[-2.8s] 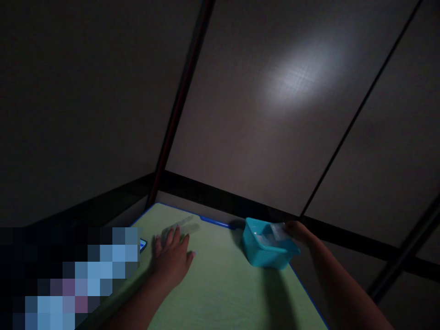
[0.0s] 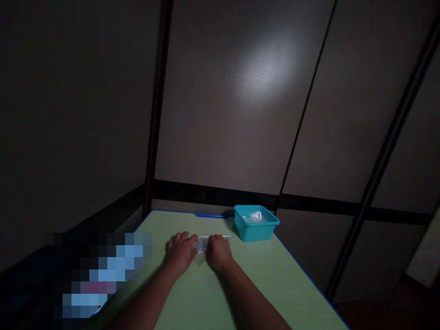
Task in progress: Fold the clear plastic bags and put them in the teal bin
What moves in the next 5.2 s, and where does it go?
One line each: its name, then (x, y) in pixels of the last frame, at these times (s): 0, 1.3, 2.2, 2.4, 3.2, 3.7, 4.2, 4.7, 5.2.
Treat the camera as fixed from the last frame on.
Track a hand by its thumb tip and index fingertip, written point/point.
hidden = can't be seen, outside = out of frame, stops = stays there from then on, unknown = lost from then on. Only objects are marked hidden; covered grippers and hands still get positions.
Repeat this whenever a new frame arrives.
clear plastic bag: (203, 244) (208, 267) (212, 241) (215, 242) (206, 241) (209, 239) (212, 250) (201, 251) (204, 241)
left hand: (196, 250)/(197, 242) (201, 232)/(201, 238) (204, 238)/(197, 243) (206, 247)/(196, 248) (204, 247)/(200, 240) (208, 242)/(209, 244) (202, 236)/(201, 237) (195, 232)/(198, 230) (191, 228)/(196, 223)
right hand: (208, 249)/(210, 245) (212, 240)/(212, 244) (222, 240)/(216, 235) (226, 233)/(221, 229) (215, 238)/(213, 241) (212, 239)/(210, 244) (219, 229)/(219, 235) (209, 242)/(214, 221) (210, 240)/(209, 226)

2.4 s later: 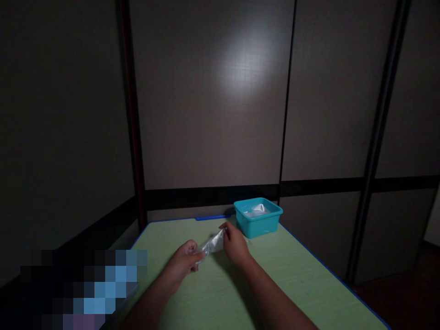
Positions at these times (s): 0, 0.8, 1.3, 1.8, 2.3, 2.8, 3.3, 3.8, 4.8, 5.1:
clear plastic bag: (212, 244) (204, 245) (206, 242) (210, 253) (199, 256) (201, 245) (205, 244) (205, 253) (198, 258) (204, 257)
left hand: (205, 251)/(195, 254) (203, 252)/(199, 244) (206, 246)/(208, 247) (199, 240)/(199, 242) (192, 237)/(195, 235) (186, 233)/(193, 227) (180, 230)/(187, 224) (176, 230)/(184, 227) (197, 253)/(193, 241) (199, 259)/(195, 246)
right hand: (226, 232)/(220, 229) (214, 240)/(212, 244) (211, 241)/(209, 247) (216, 229)/(218, 235) (207, 245)/(210, 222) (208, 243)/(206, 228) (230, 219)/(221, 224) (225, 224)/(224, 233) (202, 277)/(202, 248) (217, 289)/(213, 243)

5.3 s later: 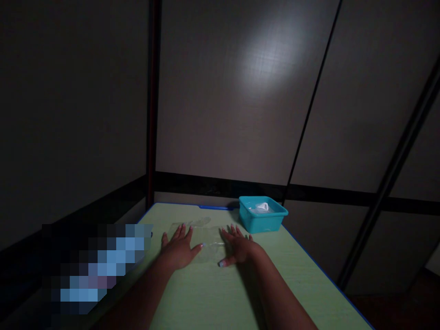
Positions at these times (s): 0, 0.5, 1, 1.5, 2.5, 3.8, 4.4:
clear plastic bag: (209, 243) (206, 240) (208, 243) (214, 260) (206, 259) (205, 263) (205, 274)
left hand: (202, 244)/(195, 229) (203, 239)/(194, 230) (206, 249)/(203, 232) (211, 245)/(210, 238) (183, 215)/(189, 220) (176, 213)/(199, 214) (179, 212)/(199, 213)
right hand: (223, 271)/(221, 231) (217, 251)/(217, 239) (218, 247)/(221, 241) (223, 239)/(224, 232) (226, 218)/(220, 230) unknown

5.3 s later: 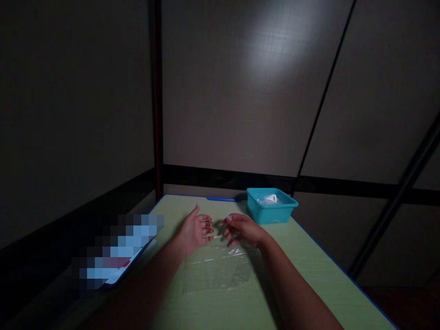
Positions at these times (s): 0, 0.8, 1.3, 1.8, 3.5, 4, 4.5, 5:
clear plastic bag: (216, 262) (212, 251) (207, 253) (210, 249) (209, 243) (213, 240) (216, 242) (222, 239)
left hand: (199, 206)/(208, 218) (198, 203)/(203, 216) (191, 203)/(200, 216) (191, 204)/(201, 217) (196, 203)/(203, 217) (215, 217)/(222, 226) (213, 215)/(223, 224) (214, 218)/(221, 219)
right hand: (227, 219)/(223, 224) (225, 217)/(227, 220) (221, 259)/(217, 255) (232, 287)/(227, 284) (227, 269)/(225, 265) (220, 246)/(225, 251) (222, 233)/(227, 240) (235, 231)/(231, 232)

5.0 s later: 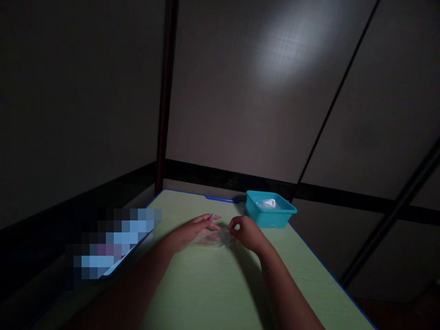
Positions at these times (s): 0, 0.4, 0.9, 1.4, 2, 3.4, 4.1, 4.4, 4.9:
clear plastic bag: (219, 238) (221, 236) (221, 232) (216, 241) (216, 240) (224, 238) (224, 238) (214, 231) (216, 229)
left hand: (213, 217)/(220, 218) (214, 233)/(216, 229) (211, 221)/(210, 220) (208, 236)/(205, 230) (211, 225)/(212, 220) (215, 249)/(219, 234) (217, 239)/(220, 225) (213, 242)/(213, 224) unknown
right hand: (232, 231)/(228, 233) (233, 233)/(231, 225) (241, 233)/(238, 235) (232, 235)/(231, 236) (229, 230)/(232, 233) (244, 226)/(243, 228) (240, 214)/(241, 212) (216, 229)/(215, 216) (226, 228)/(225, 219)

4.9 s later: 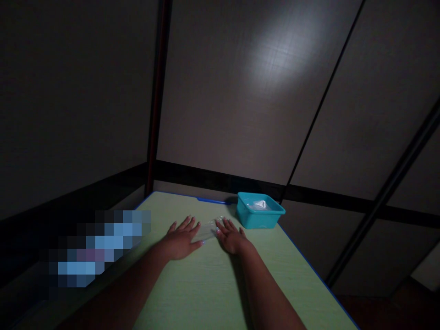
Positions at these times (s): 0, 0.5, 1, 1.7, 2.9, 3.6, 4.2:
clear plastic bag: (207, 231) (209, 239) (203, 242) (195, 243) (201, 242) (207, 238) (216, 236)
right hand: (217, 230)/(217, 221) (214, 230)/(214, 218) (215, 227)/(216, 215) (207, 236)/(207, 222) (213, 233)/(211, 220) (232, 224)/(231, 226) (232, 223)/(232, 223)

